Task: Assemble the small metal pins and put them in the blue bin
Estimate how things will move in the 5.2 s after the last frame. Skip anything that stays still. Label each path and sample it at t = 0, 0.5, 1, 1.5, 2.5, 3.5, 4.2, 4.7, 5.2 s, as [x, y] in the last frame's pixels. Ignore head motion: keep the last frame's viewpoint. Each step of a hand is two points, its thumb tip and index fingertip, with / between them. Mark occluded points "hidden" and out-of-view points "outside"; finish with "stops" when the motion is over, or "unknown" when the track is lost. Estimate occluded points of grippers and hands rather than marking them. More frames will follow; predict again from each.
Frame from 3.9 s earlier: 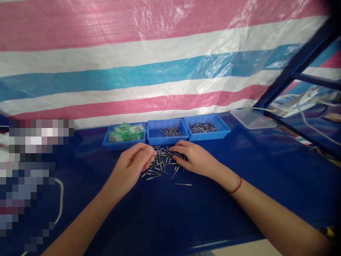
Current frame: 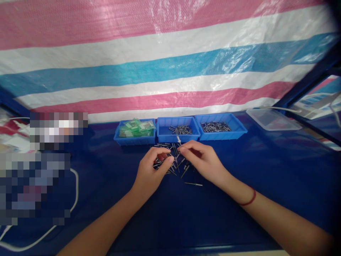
small metal pin: hidden hidden hidden hidden [175, 160] [176, 159] [188, 134] hidden hidden
left hand: [170, 158]/[170, 154] [95, 124]/[99, 118] [87, 132]/[61, 131] [83, 130]/[65, 130] [175, 164]/[180, 154] [178, 164]/[181, 161] [172, 162]/[172, 151] [175, 202]/[167, 179] [168, 186]/[166, 181]
right hand: [181, 150]/[179, 154] [223, 119]/[217, 124] [213, 124]/[207, 128] [208, 126]/[203, 131] [179, 164]/[173, 163] [179, 159]/[178, 158] [190, 144]/[186, 150] [205, 128]/[196, 139] [185, 145]/[184, 156]

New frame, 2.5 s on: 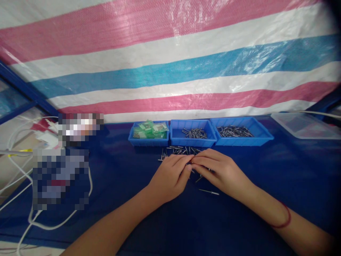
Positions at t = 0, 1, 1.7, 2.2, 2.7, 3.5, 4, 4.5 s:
small metal pin: [190, 164] [192, 163] [206, 138] hidden hidden hidden hidden hidden
small metal pin: hidden hidden hidden hidden [182, 185] [189, 174] [191, 169] [189, 171]
left hand: [191, 168]/[196, 158] [194, 168]/[197, 166] [188, 166]/[188, 155] [190, 207]/[181, 183] [182, 190]/[179, 185] [186, 176]/[186, 176] [191, 174]/[192, 171] [195, 176]/[194, 177]
right hand: [195, 168]/[188, 167] [196, 164]/[195, 162] [208, 148]/[203, 155] [225, 132]/[214, 144] [203, 149]/[200, 161] [198, 162]/[197, 169] [194, 172]/[191, 172] [193, 173]/[188, 170]

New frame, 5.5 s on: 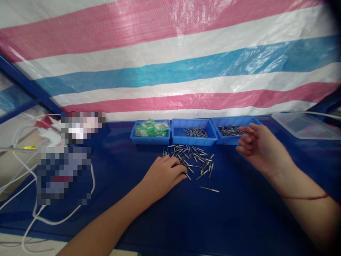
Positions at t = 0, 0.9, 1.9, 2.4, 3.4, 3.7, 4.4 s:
small metal pin: [187, 176] [186, 163] [193, 164] [205, 138] hidden hidden hidden
left hand: [186, 176]/[185, 173] [184, 159]/[187, 159] [193, 170]/[193, 170] [191, 173]/[189, 163] [182, 173]/[181, 173] [187, 168]/[187, 169] [193, 170]/[192, 170]
right hand: [246, 124]/[244, 131] [188, 170]/[186, 171] [196, 164]/[194, 166] [206, 146]/[202, 147] [206, 145]/[202, 148] [194, 163]/[190, 163] [194, 169]/[191, 165]

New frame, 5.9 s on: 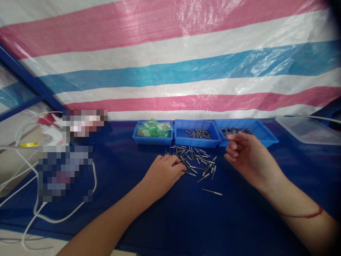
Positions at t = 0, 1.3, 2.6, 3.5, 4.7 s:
left hand: [184, 173]/[184, 172] [193, 168]/[191, 161] [193, 171]/[191, 167] [184, 176]/[189, 174] [191, 166]/[189, 165]
right hand: [237, 134]/[229, 138] [192, 172]/[190, 171] [194, 169]/[190, 172] [207, 149]/[205, 158] [193, 171]/[188, 171]

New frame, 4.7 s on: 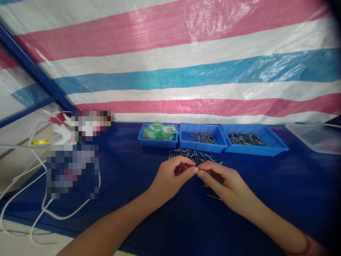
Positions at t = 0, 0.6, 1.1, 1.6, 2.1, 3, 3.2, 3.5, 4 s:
small metal pin: hidden hidden hidden hidden [180, 179] [198, 173] [199, 173] [198, 173] [213, 144]
left hand: [197, 170]/[195, 168] [194, 167]/[194, 166] [194, 167]/[195, 164] [191, 163]/[192, 161] [184, 186]/[182, 180] [199, 175]/[198, 178] [200, 178]/[200, 178] [202, 180]/[198, 180] [196, 174]/[193, 163]
right hand: [199, 175]/[193, 175] [199, 173]/[195, 176] [207, 170]/[202, 165] [209, 167]/[211, 174] [259, 134]/[256, 132] [201, 177]/[198, 174] [202, 175]/[199, 174] [201, 174]/[199, 176] [217, 152]/[213, 154]

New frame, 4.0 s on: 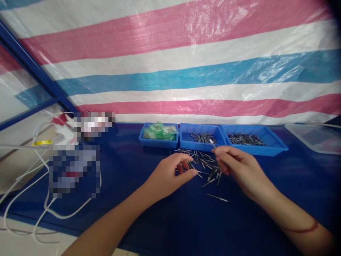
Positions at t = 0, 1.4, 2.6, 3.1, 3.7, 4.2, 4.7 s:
small metal pin: [217, 198] [217, 198] [217, 198] [217, 198] [217, 198] [212, 193] [197, 170]
left hand: [196, 173]/[193, 162] [198, 173]/[198, 174] [196, 166]/[197, 166] [198, 169]/[200, 172] [201, 177]/[205, 176] [213, 195]/[209, 192] [197, 172]/[194, 172]
right hand: [216, 151]/[213, 154] [199, 172]/[194, 174] [200, 168]/[200, 173] [205, 169]/[205, 169] [245, 133]/[236, 136] [225, 146]/[221, 151] [201, 171]/[199, 171]

